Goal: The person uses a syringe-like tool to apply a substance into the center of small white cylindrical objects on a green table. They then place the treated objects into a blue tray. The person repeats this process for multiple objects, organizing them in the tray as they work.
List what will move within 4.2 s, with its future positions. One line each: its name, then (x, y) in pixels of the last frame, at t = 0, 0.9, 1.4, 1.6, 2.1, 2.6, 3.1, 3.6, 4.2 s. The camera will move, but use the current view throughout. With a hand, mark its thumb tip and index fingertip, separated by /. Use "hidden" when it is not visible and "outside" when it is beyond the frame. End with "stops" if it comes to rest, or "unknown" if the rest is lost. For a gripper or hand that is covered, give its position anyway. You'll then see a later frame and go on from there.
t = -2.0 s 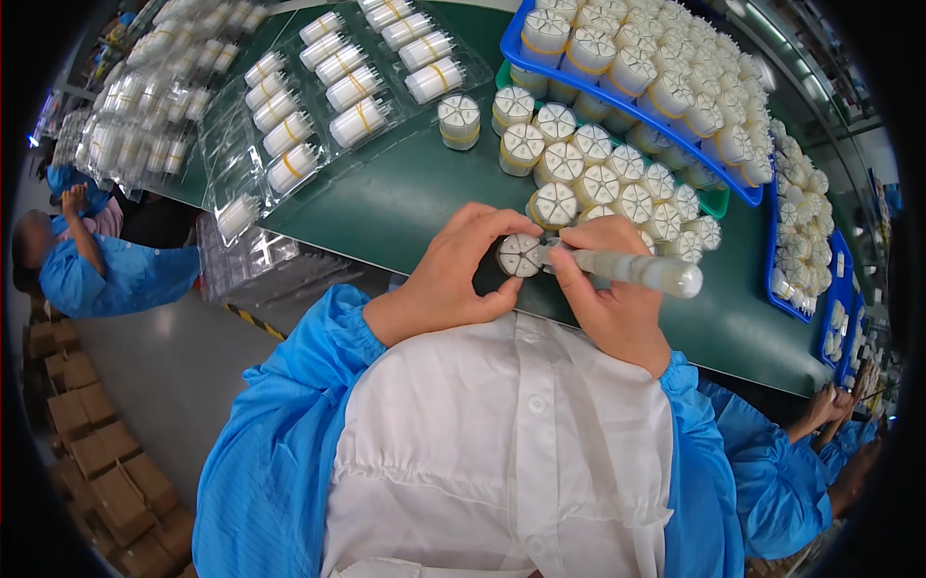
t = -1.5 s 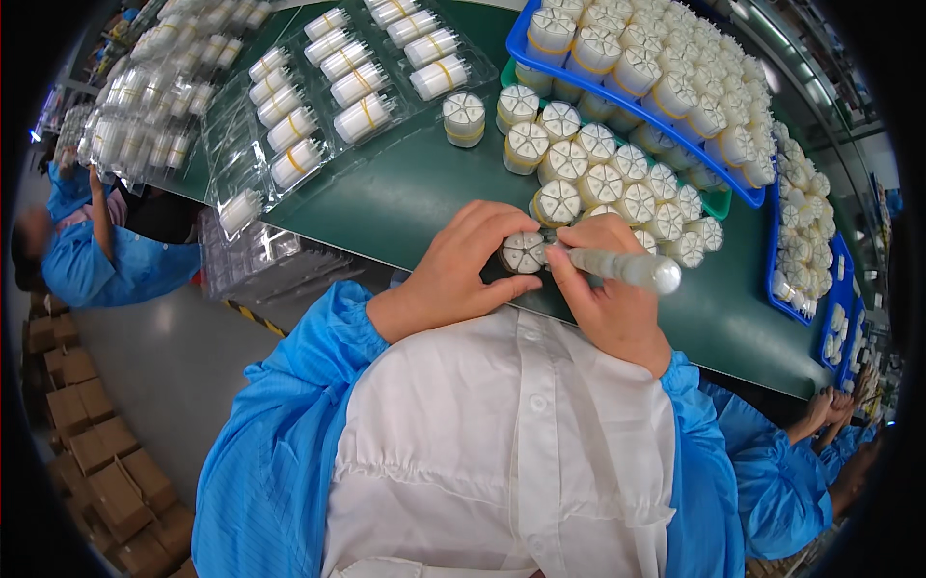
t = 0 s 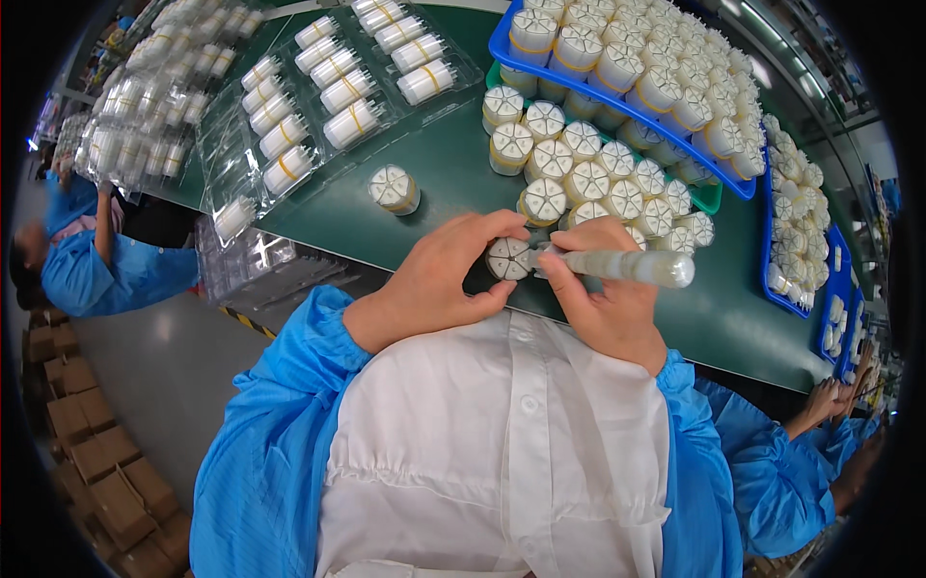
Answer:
white cylindrical bundle with yellow band: (394, 189) (394, 189) (394, 189) (394, 189) (394, 189) (394, 189) (394, 189) (391, 154) hidden
white cylindrical bundle with yellow band: (508, 259) (510, 256) (510, 255) (509, 252) (510, 254) (502, 261) (381, 222) (369, 183) hidden
left hand: (502, 285)/(521, 219) (512, 275)/(517, 225) (510, 279)/(517, 224) (505, 281)/(517, 220) (503, 281)/(518, 216) (503, 290)/(508, 231) (409, 211)/(375, 159) (402, 172)/(378, 141) (232, 156)/(210, 140)

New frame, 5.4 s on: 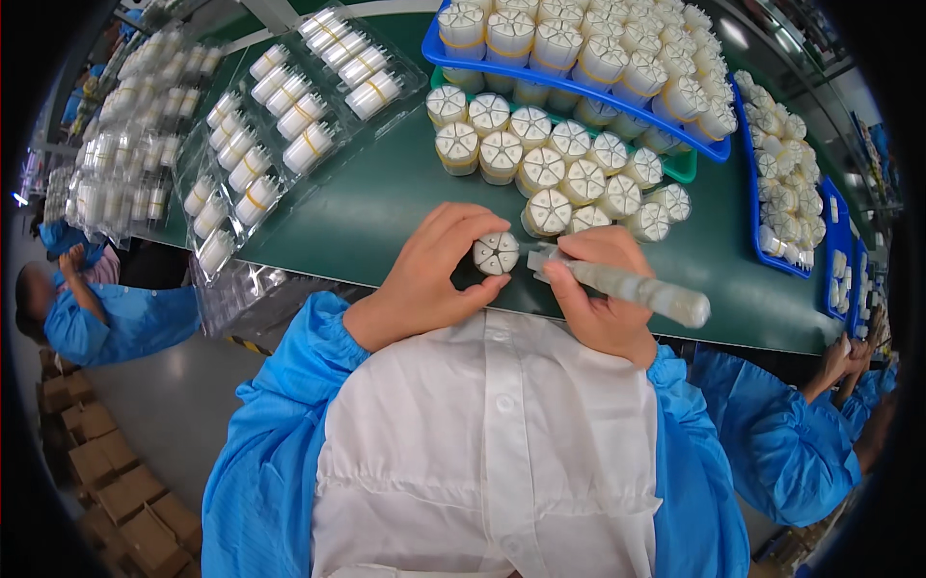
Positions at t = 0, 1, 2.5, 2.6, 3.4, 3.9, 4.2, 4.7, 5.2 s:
tape-wrapped syringe-like tool: (624, 285) (597, 264) (598, 261) (593, 256) (618, 273) (621, 267) (605, 263) (602, 263) (594, 258)
white cylindrical bundle with yellow band: (495, 253) (501, 259) (491, 251) (492, 254) (412, 213) (362, 189) stops
white cylindrical bundle with yellow band: (457, 147) (457, 147) (457, 147) (457, 147) (457, 147) (473, 235) (498, 258) stops
left hand: (495, 276)/(505, 226) (504, 284)/(509, 226) (493, 279)/(498, 213) (497, 283)/(502, 217) (448, 188)/(424, 133) (481, 251)/(476, 196) (503, 282)/(509, 221) (505, 272)/(504, 214) (501, 270)/(503, 211)
right hand: (541, 263)/(558, 248) (526, 256)/(538, 241) (523, 250)/(535, 232) (518, 249)/(530, 231) (538, 256)/(554, 236) (534, 251)/(552, 231) (526, 253)/(542, 239) stops

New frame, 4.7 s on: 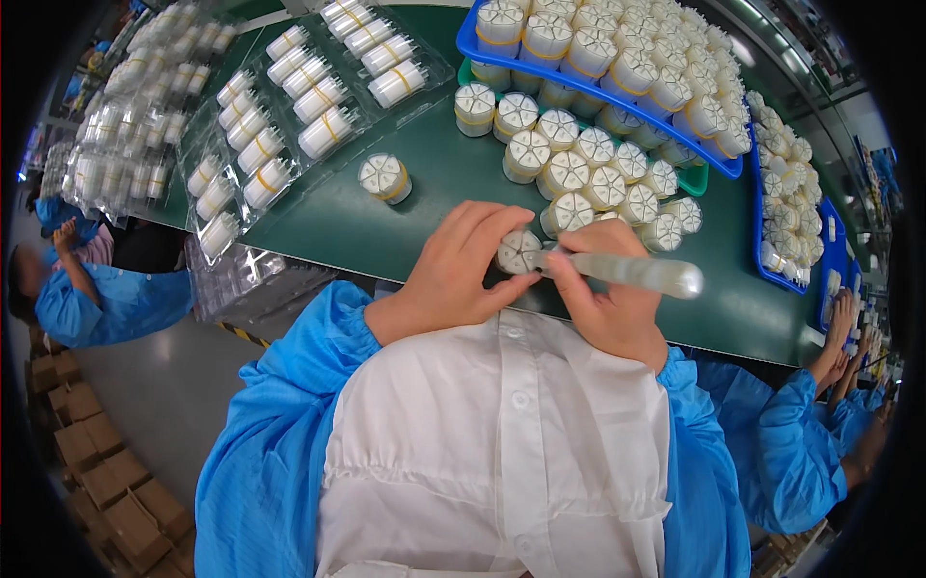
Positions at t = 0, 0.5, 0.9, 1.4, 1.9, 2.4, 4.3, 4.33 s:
tape-wrapped syringe-like tool: (622, 269) (614, 263) (617, 259) (618, 262) (628, 260) (645, 276) (621, 279) (623, 281)
white cylindrical bundle with yellow band: (385, 178) (385, 178) (385, 178) (385, 178) (385, 178) (385, 178) (194, 130) (193, 130)
white cylindrical bundle with yellow band: (519, 251) (518, 252) (520, 255) (516, 252) (518, 250) (493, 258) (198, 152) (198, 152)
left hand: (522, 271)/(528, 214) (517, 269)/(527, 211) (516, 279)/(536, 217) (514, 281)/(529, 213) (512, 278)/(527, 209) (494, 279)/(498, 219) (190, 113)/(187, 110) (185, 114)/(186, 113)
right hand: (548, 254)/(563, 239) (546, 254)/(560, 237) (546, 251)/(558, 233) (546, 250)/(560, 233) (551, 247)/(565, 230) (556, 252)/(572, 234) (552, 270)/(567, 249) (552, 273)/(568, 252)

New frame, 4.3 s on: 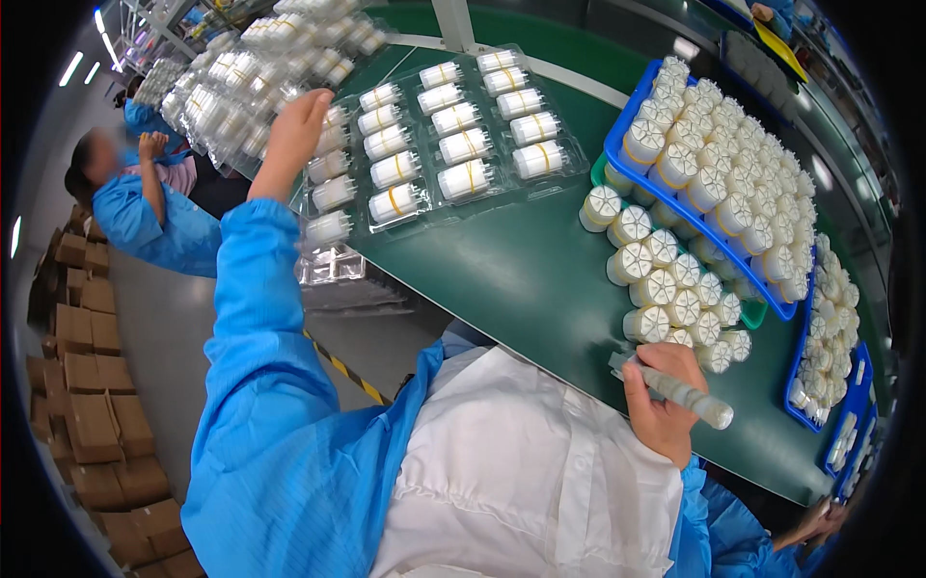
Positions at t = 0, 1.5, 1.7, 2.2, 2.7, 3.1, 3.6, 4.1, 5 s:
tape-wrapped syringe-like tool: (674, 389) (596, 372) (590, 379) (568, 388) (556, 396) (559, 388) (559, 388) (587, 384) (672, 400)
white cylindrical bundle with yellow band: (599, 208) (599, 208) (599, 208) (599, 208) (599, 208) (599, 208) (599, 208) (575, 227) (597, 358)
clear plastic blister tray: hidden (336, 265) (305, 261) (174, 211) (419, 139) (422, 131) (430, 141) (436, 158) (436, 158)
left hand: (322, 100)/(320, 98) (319, 251)/(314, 258) (272, 254)/(268, 270) (149, 273)/(150, 270) (483, 215)/(459, 152) (450, 191)/(436, 177) (501, 199)/(495, 180) (580, 250)/(589, 210) (589, 378)/(615, 340)
right hand: (619, 367)/(638, 354) (542, 383)/(554, 368) (540, 386)/(553, 372) (533, 398)/(547, 382) (532, 400)/(541, 384) (532, 395)/(542, 379) (532, 393)/(546, 381) (547, 373)/(565, 357) (612, 368)/(633, 363)

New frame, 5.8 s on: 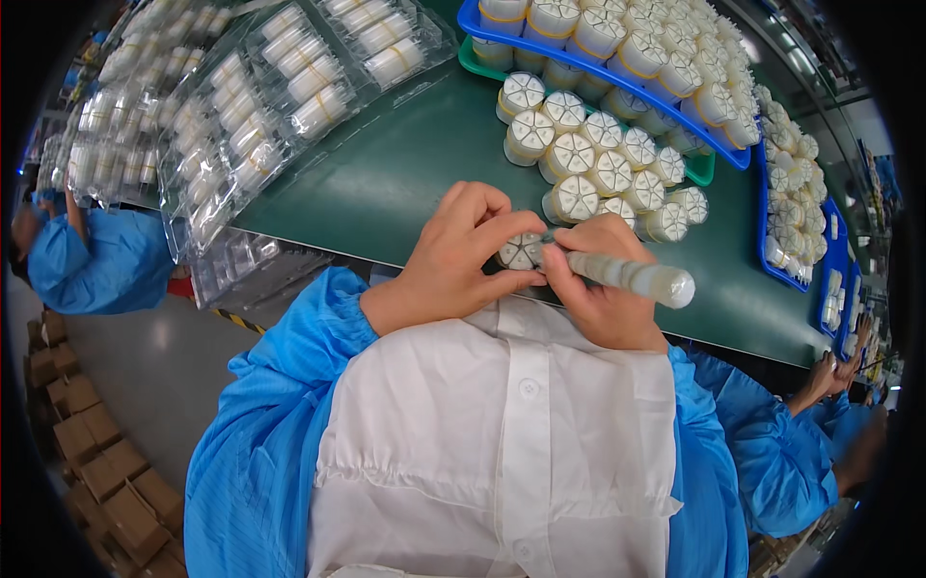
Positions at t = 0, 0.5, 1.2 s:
left hand: (515, 274)/(534, 223) (520, 272)/(534, 221) (513, 261)/(525, 206)

